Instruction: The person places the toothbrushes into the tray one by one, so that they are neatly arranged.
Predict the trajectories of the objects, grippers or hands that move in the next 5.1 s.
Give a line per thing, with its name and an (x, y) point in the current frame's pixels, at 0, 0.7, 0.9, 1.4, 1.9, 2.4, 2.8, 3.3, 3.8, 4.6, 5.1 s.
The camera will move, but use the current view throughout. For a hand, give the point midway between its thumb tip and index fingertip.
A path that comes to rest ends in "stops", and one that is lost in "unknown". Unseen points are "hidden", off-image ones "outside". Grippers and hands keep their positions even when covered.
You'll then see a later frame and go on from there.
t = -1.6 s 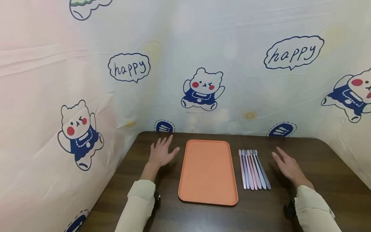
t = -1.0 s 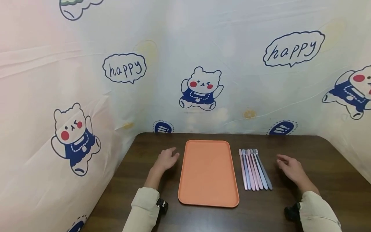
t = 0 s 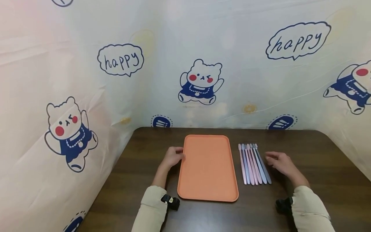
gray toothbrush: (263, 164) (263, 164) (263, 164) (263, 164) (263, 164) (263, 164) (262, 164) (261, 160) (257, 156) (248, 155) (243, 155)
right hand: (261, 157) (259, 160) (259, 161) (258, 162) (258, 163) (258, 164) (258, 163) (257, 159) (253, 154) (243, 154) (238, 154)

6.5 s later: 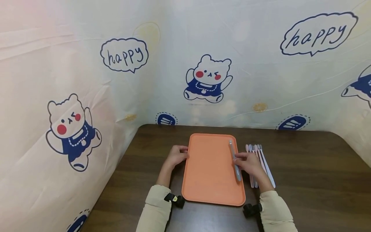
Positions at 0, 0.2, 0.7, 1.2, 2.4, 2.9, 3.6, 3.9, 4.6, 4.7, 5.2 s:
gray toothbrush: (235, 160) (233, 161) (225, 160) (219, 160) (208, 161) stops
right hand: (230, 159) (227, 159) (220, 158) (213, 159) (202, 159) (201, 160) (209, 158) (215, 156) (227, 154) (227, 155) (233, 154)

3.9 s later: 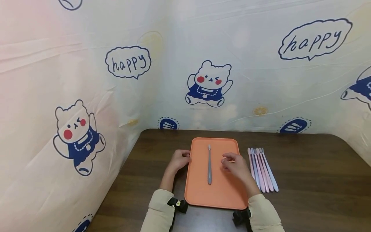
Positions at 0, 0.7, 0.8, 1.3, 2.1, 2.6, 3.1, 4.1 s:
right hand: (217, 159) (229, 157) (229, 158) (235, 157) (257, 156) (266, 160) (267, 167) (266, 169)

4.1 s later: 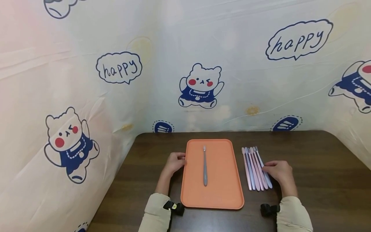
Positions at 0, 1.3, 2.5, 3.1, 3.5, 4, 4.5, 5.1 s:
light blue toothbrush: (263, 168) (265, 166) (256, 160) (247, 159) (242, 158) (236, 159) (233, 159) (230, 160)
right hand: (260, 168) (261, 166) (252, 162) (244, 160) (239, 160) (233, 160) (229, 160) (226, 160)

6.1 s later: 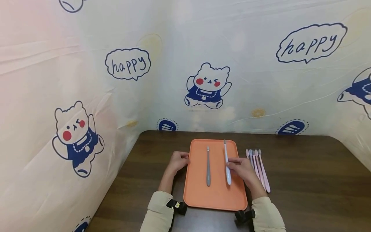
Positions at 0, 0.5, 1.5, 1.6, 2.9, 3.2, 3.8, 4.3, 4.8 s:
light blue toothbrush: (227, 162) (220, 164) (214, 166) stops
right hand: (222, 163) (215, 165) (208, 165) (208, 166) (205, 166) (205, 166) (207, 168) (211, 166) (215, 165)

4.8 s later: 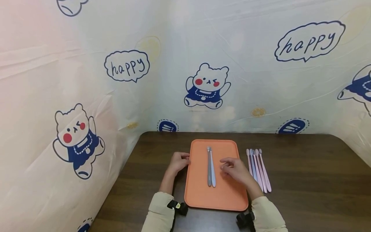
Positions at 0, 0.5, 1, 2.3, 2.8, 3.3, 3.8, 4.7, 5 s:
right hand: (216, 165) (219, 165) (224, 163) (241, 159) (251, 159) (261, 162) (263, 168) (263, 173) (262, 174)

